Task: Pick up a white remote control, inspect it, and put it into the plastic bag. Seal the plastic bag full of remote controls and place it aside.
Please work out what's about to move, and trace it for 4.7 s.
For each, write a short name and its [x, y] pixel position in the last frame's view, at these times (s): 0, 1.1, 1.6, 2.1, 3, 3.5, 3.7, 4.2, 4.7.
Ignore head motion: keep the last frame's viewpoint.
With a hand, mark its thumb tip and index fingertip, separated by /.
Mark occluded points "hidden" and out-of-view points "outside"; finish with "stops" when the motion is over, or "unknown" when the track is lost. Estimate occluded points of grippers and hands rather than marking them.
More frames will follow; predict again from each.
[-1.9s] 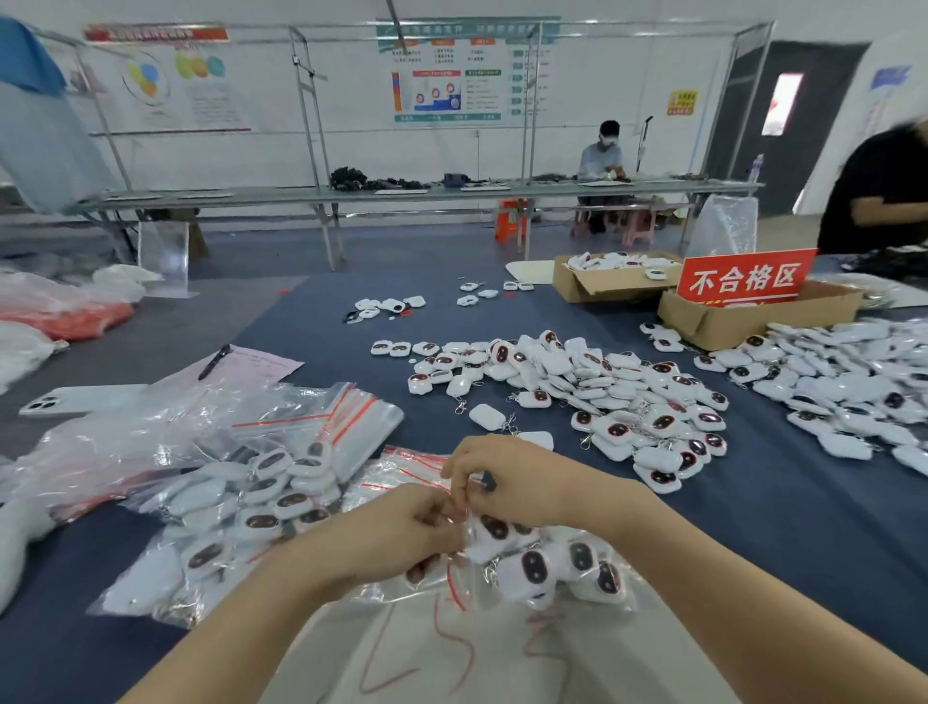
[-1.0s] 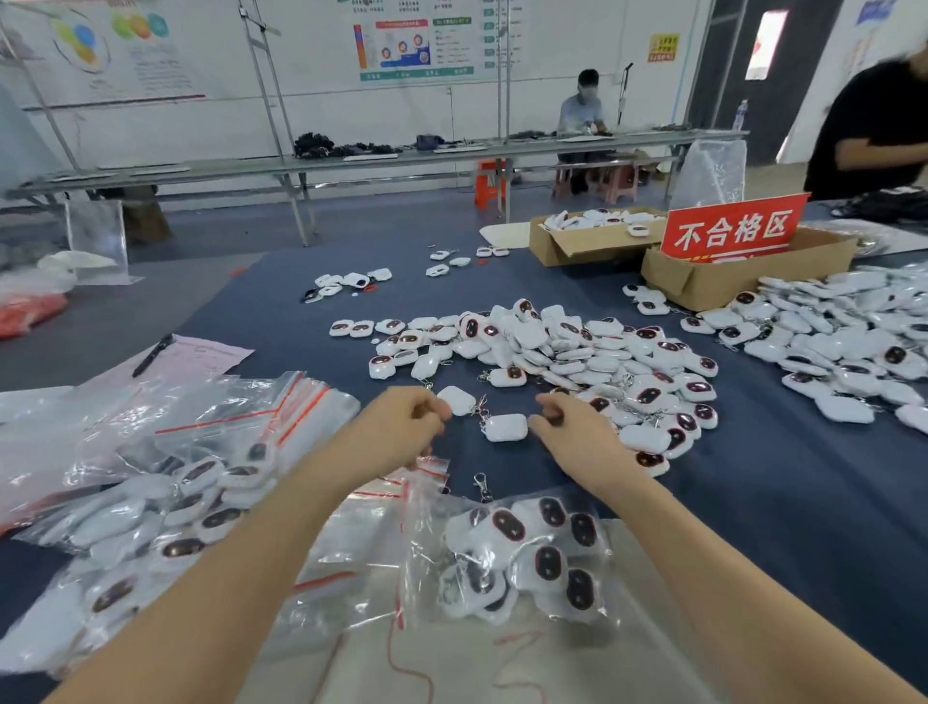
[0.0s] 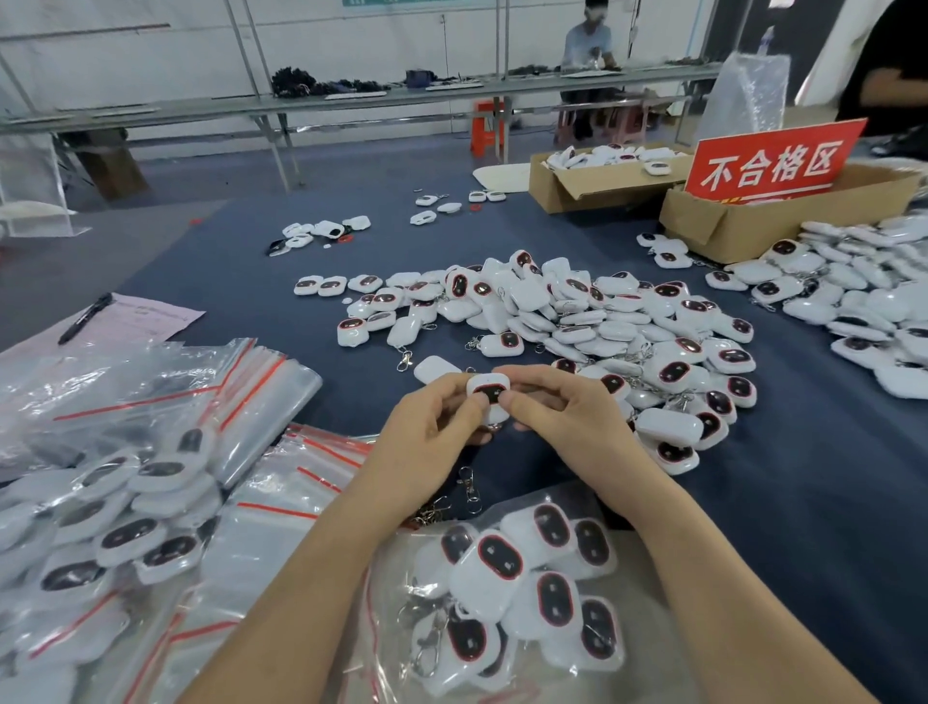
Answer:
white keychain remote control: [489, 395] [490, 400] [489, 402] [426, 368] [328, 636] hidden hidden hidden hidden
clear zip bag of white remotes: [500, 595] [500, 595] [500, 595] [500, 595] [491, 634] [523, 637] [512, 629] [498, 635] [404, 429]
left hand: [483, 395]/[503, 386] [487, 404]/[508, 384] [487, 412]/[506, 390] [433, 373]/[450, 367] [322, 575]/[332, 601] [368, 641]/[409, 627] [376, 636]/[440, 606] [368, 645]/[348, 674] [235, 288]/[299, 305]
right hand: [500, 394]/[492, 375] [501, 393]/[493, 376] [499, 394]/[489, 381] [507, 384]/[490, 379] [393, 533]/[367, 564] [414, 507]/[375, 534] [428, 504]/[389, 513] [401, 513]/[376, 489] [525, 272]/[517, 180]

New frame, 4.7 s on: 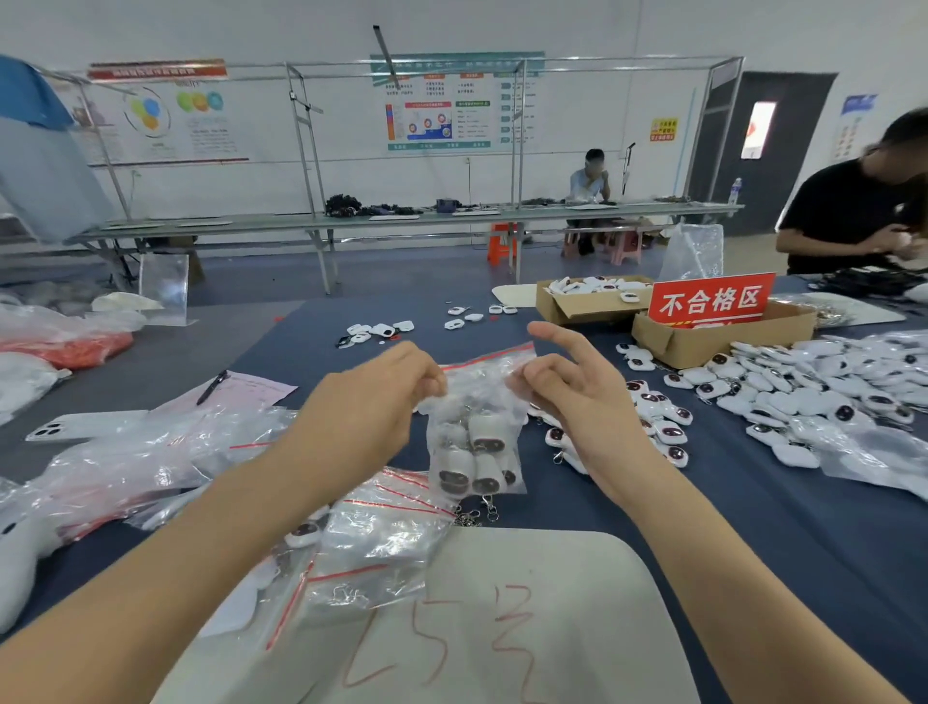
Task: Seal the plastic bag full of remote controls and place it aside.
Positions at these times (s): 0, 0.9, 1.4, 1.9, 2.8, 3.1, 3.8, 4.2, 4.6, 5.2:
clear zip bag of white remotes: [476, 428] [502, 508] [489, 520] [485, 524] [483, 533] [484, 534] [482, 528] [483, 527] [486, 527] [486, 537]
left hand: [418, 372]/[434, 380] [430, 454]/[451, 461] [430, 468]/[437, 457] [427, 458]/[434, 470] [442, 458]/[450, 472] [456, 459]/[461, 470] [466, 457]/[470, 463] [482, 456]/[483, 469] [497, 453]/[497, 461] [518, 448]/[513, 456]
right hand: [524, 370]/[521, 336] [539, 428]/[539, 382] [518, 453]/[516, 406] [465, 456]/[455, 419] [472, 453]/[467, 446] [467, 457]/[466, 450] [500, 454]/[496, 449] [507, 455]/[505, 447] [519, 453]/[514, 449] [525, 458]/[515, 450]

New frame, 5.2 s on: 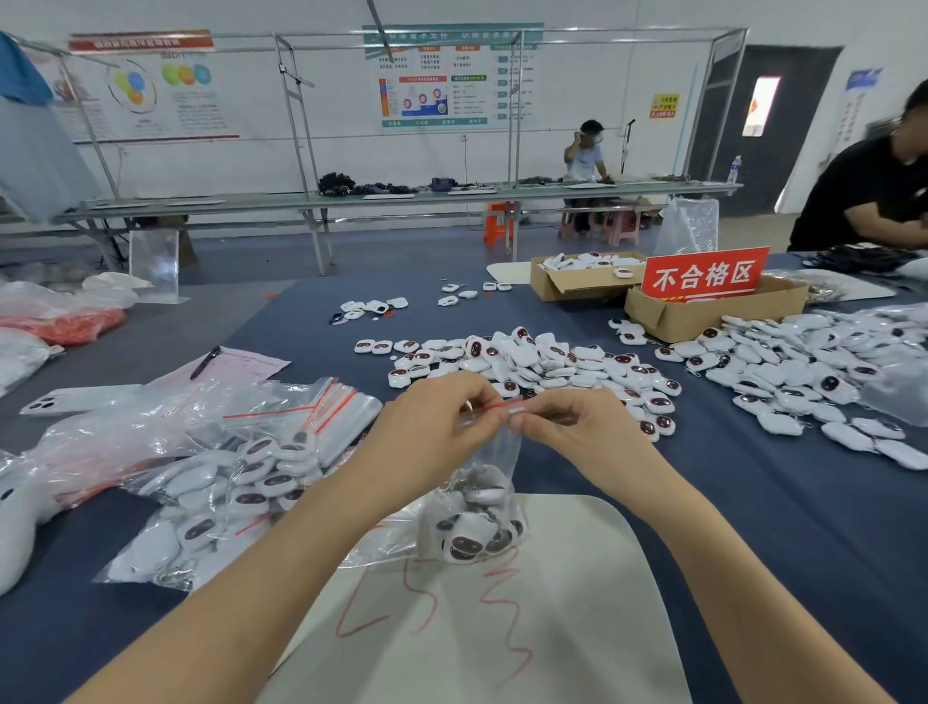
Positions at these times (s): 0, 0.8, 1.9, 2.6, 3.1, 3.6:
clear zip bag of white remotes: [474, 496] [473, 500] [473, 491] [494, 472] [489, 472] [462, 432]
left hand: [504, 410]/[499, 417] [516, 403]/[515, 412] [494, 400]/[484, 416] [470, 426]/[461, 440] [476, 435]/[425, 461] [427, 367]/[424, 403]
right hand: [511, 420]/[502, 412] [507, 424]/[499, 424] [494, 396]/[481, 409] [520, 378]/[519, 383] [515, 369]/[513, 381] [468, 337]/[462, 338]

